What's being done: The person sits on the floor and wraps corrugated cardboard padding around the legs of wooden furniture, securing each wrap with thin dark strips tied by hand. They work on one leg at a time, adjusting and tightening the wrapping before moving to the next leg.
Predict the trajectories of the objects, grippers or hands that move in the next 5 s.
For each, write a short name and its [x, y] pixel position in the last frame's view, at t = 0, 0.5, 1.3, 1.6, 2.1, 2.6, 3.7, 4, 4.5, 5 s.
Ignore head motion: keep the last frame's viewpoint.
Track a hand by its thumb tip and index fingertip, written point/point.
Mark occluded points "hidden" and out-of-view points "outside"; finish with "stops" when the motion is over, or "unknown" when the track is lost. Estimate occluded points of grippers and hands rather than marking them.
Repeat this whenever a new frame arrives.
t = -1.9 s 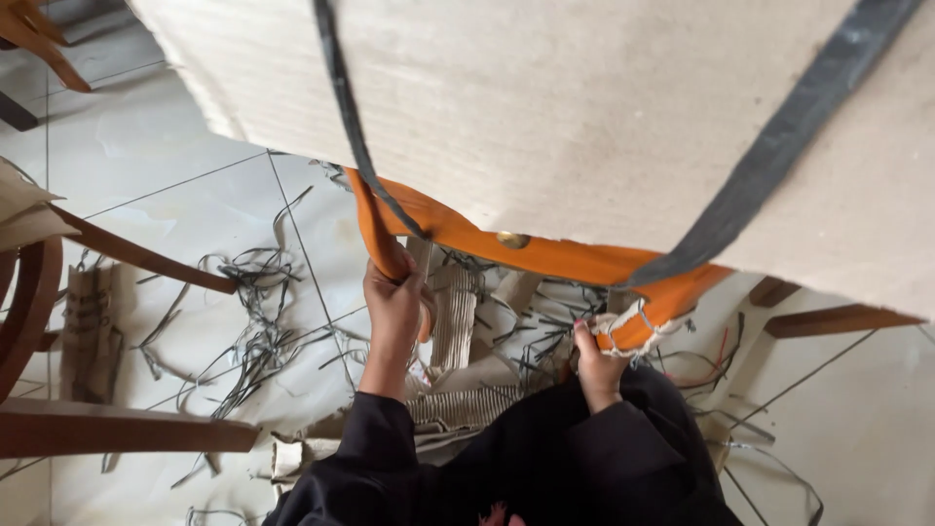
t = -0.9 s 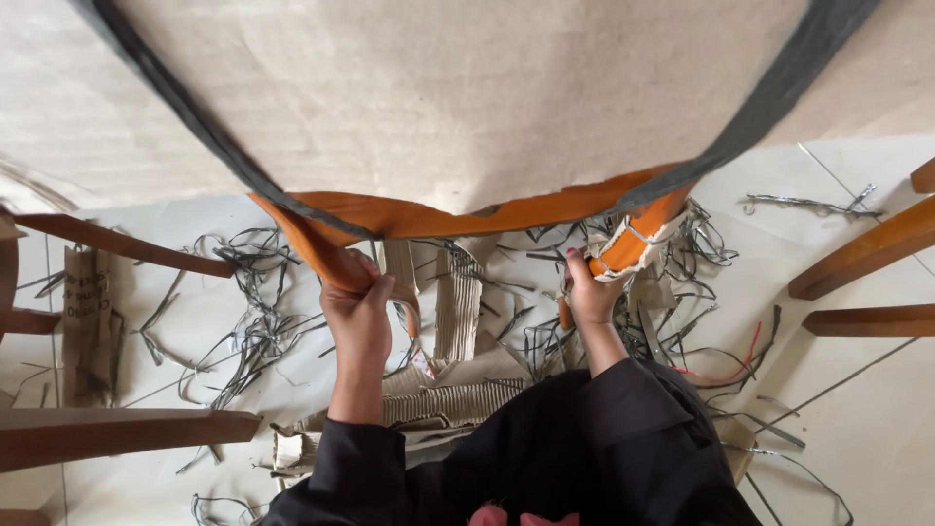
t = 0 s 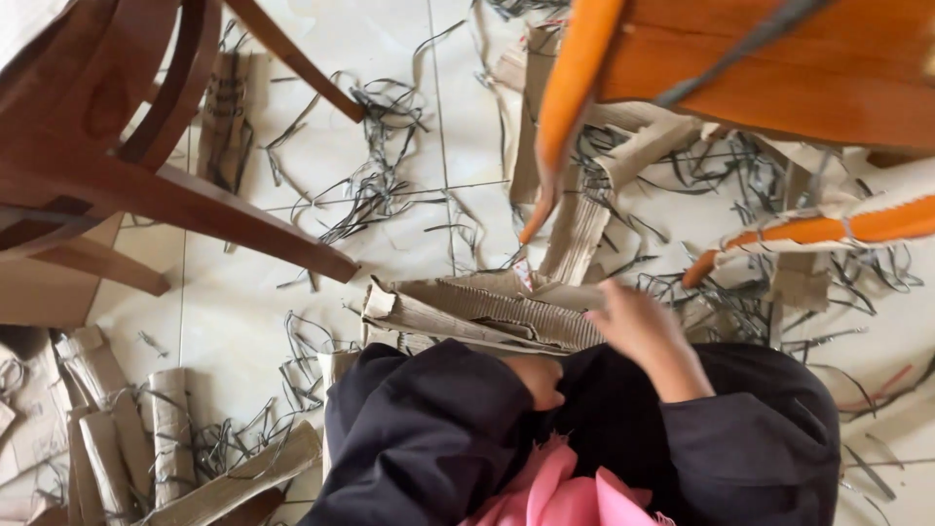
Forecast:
corrugated cardboard piece: [519, 310] [518, 285] [537, 306] [520, 331] [528, 333] [538, 299] [559, 212] [540, 178] [567, 147] [566, 145]
thin dark tying strip: hidden hidden hidden [609, 315] [581, 311] [571, 279] [651, 199] [620, 173] [622, 120] [561, 111]
left hand: [561, 399]/[549, 386] [523, 332]/[503, 332] [541, 308]/[519, 289] [527, 339]/[510, 323] [532, 347]/[523, 321] [536, 323]/[549, 294] [578, 252]/[566, 161] [566, 147]/[518, 129] [546, 129]/[542, 61] [541, 105]/[565, 72]
right hand: [592, 315]/[605, 296] [552, 298]/[543, 283] [556, 323]/[545, 318] [612, 284]/[611, 282] [574, 310]/[586, 308] [569, 262]/[550, 265] [665, 193]/[631, 218] [633, 187]/[616, 171] [615, 134]/[618, 114] [522, 121]/[554, 120]

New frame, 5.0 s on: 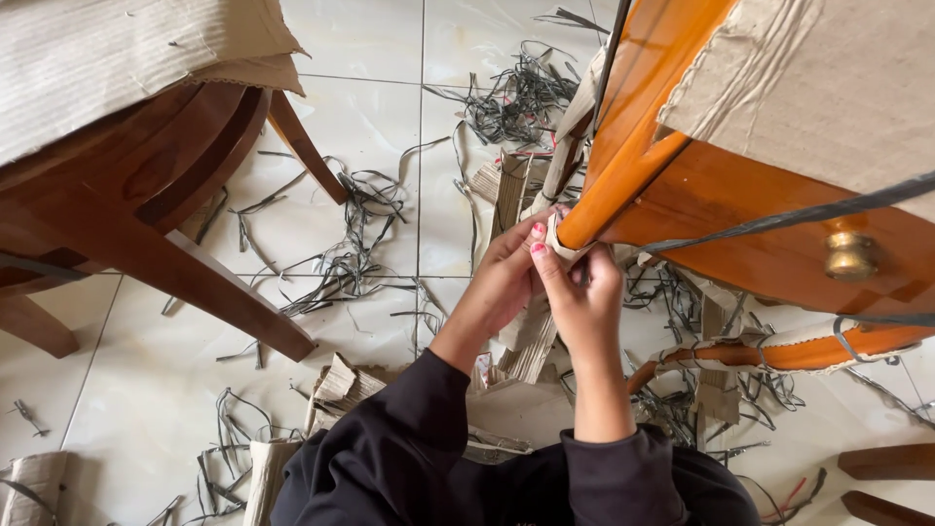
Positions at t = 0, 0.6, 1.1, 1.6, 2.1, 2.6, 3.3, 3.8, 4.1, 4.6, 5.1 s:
corrugated cardboard piece: [552, 266] [554, 256] [552, 239] [564, 250] [561, 252] [561, 248] [564, 249] [555, 265] [556, 258] [552, 266] [552, 266]
thin dark tying strip: [555, 241] [523, 238] [551, 323] [608, 312] [610, 293] [583, 299] [534, 287] [582, 269] [566, 270] stops
left hand: [539, 233]/[556, 209] [528, 235]/[535, 224] [571, 279]/[576, 286] [589, 272]/[598, 272] [579, 269]/[595, 269] [577, 279]/[585, 270] [573, 266]/[580, 259] [557, 274]/[529, 241] [553, 284]/[557, 281] [563, 284]/[555, 281] [568, 287]/[558, 277]
right hand: [527, 246]/[549, 247] [531, 242]/[536, 235] [581, 231]/[567, 250] [589, 297]/[597, 281] [610, 306]/[603, 315] [569, 331]/[573, 327] [576, 275]/[569, 283] [579, 284]/[575, 285] [579, 285]/[572, 288] [578, 278]/[572, 283] [574, 277]/[567, 284]

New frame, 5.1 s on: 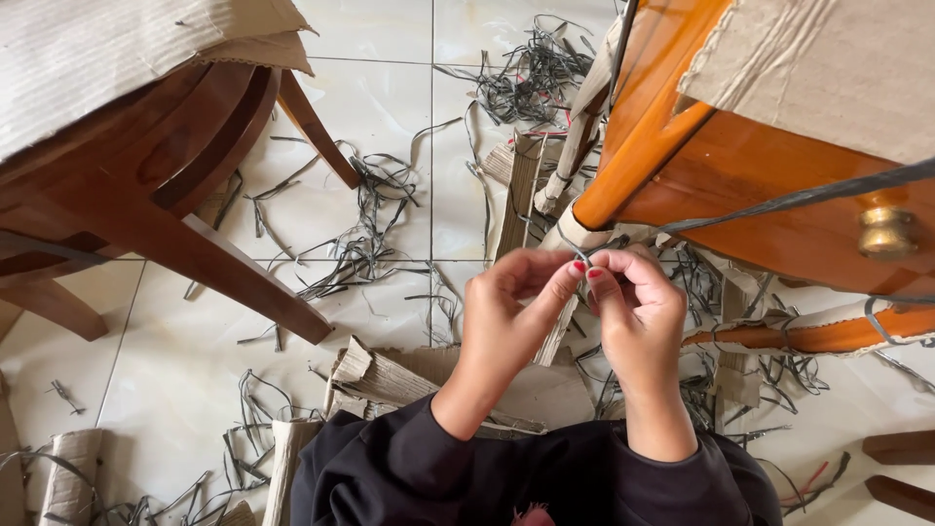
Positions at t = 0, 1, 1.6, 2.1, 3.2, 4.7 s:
thin dark tying strip: [580, 260] [569, 272] [568, 270] [574, 268] [570, 253] [626, 289]
left hand: [585, 273]/[574, 262] [487, 228]/[506, 246] [527, 250]/[545, 278] [509, 240]/[522, 267] [557, 253]/[554, 235] [601, 259]/[588, 248]
right hand: [590, 261]/[583, 269] [602, 260]/[593, 265] [609, 257]/[602, 260] [629, 282]/[610, 303] [604, 234]/[608, 247] [623, 286]/[617, 303]

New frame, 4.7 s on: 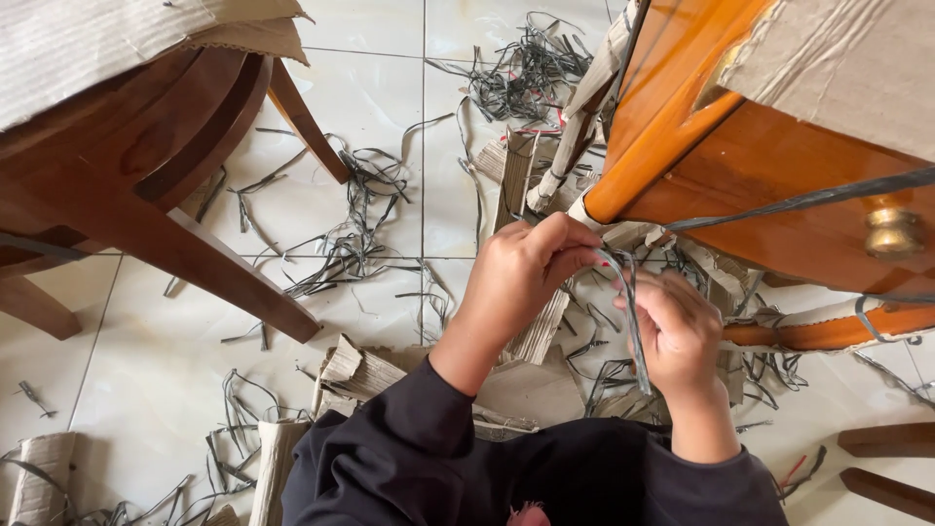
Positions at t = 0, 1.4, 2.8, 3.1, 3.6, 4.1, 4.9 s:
thin dark tying strip: [625, 285] [581, 249] [581, 257] [581, 241] [581, 245] [584, 244] [603, 247]
left hand: [601, 254]/[588, 244] [567, 250]/[584, 236] [555, 275]/[585, 216] [548, 282]/[572, 206] [575, 255]/[559, 229] [530, 224]/[529, 231] [526, 473]/[526, 440]
right hand: [621, 282]/[615, 299] [604, 265]/[595, 258] [606, 264]/[592, 250] [590, 251]/[582, 246] [583, 265]/[586, 260] [629, 250]/[623, 256] [624, 382]/[611, 388]

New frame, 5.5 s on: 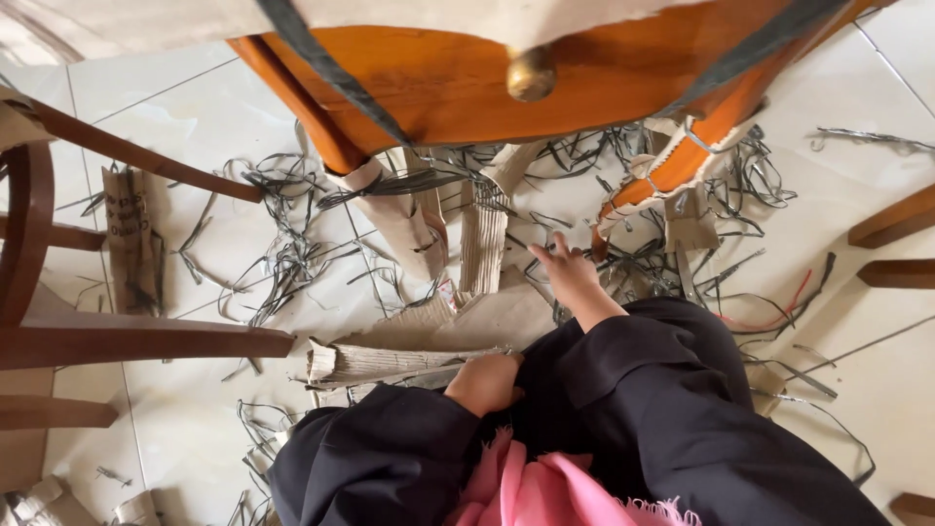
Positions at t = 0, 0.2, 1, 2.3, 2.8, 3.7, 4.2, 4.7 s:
corrugated cardboard piece: [400, 219] [400, 219] [400, 219] [400, 219] [391, 214] [372, 211] [348, 211] [348, 211]
thin dark tying strip: [538, 285] [554, 289] [477, 284] [453, 268] [470, 202] [397, 223] [396, 224] [421, 217]
left hand: [518, 392]/[514, 368] [513, 382]/[505, 365] [455, 279]/[461, 286] [398, 254]/[409, 256] [413, 237]/[394, 215] [384, 189]/[399, 176] [392, 223]/[393, 212] [409, 223]/[396, 220]
right hand: [561, 274]/[535, 253] [571, 276]/[564, 271] [499, 304]/[506, 298] [510, 271]/[499, 281] [508, 221]/[500, 210] [399, 223]/[419, 228] [397, 225]/[412, 214] [454, 206]/[448, 205]

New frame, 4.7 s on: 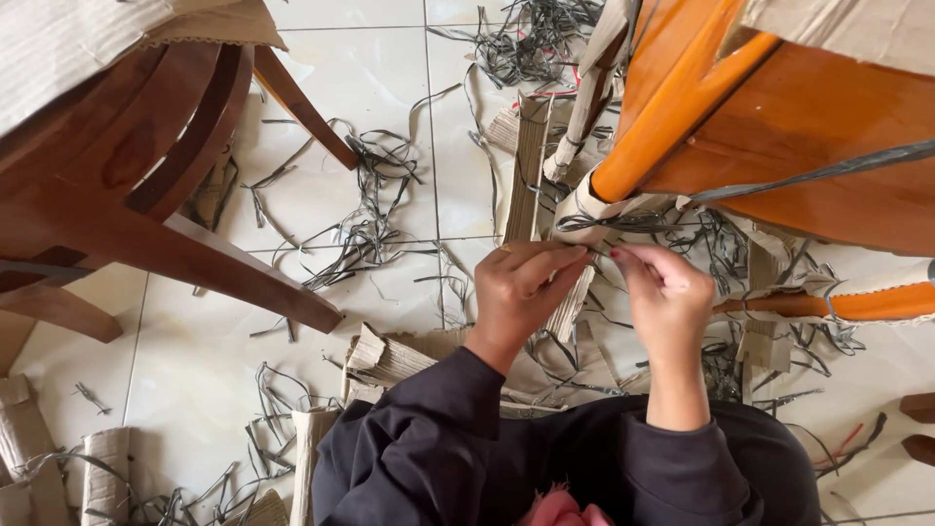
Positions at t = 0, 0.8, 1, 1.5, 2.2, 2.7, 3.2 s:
thin dark tying strip: [599, 254] [590, 249] [589, 250] [567, 251] [572, 278] [574, 247] [589, 257]
left hand: [583, 255]/[581, 249] [580, 253]/[589, 248] [580, 253]/[587, 253] [560, 243]/[551, 229] [562, 282]/[564, 281] [535, 261]/[554, 258] [565, 264]/[580, 268]
right hand: [616, 252]/[614, 249] [594, 255]/[595, 257] [591, 249]/[590, 262] [578, 254]/[567, 260] [581, 262]/[571, 268] [614, 230]/[610, 247] [580, 227]/[594, 227]

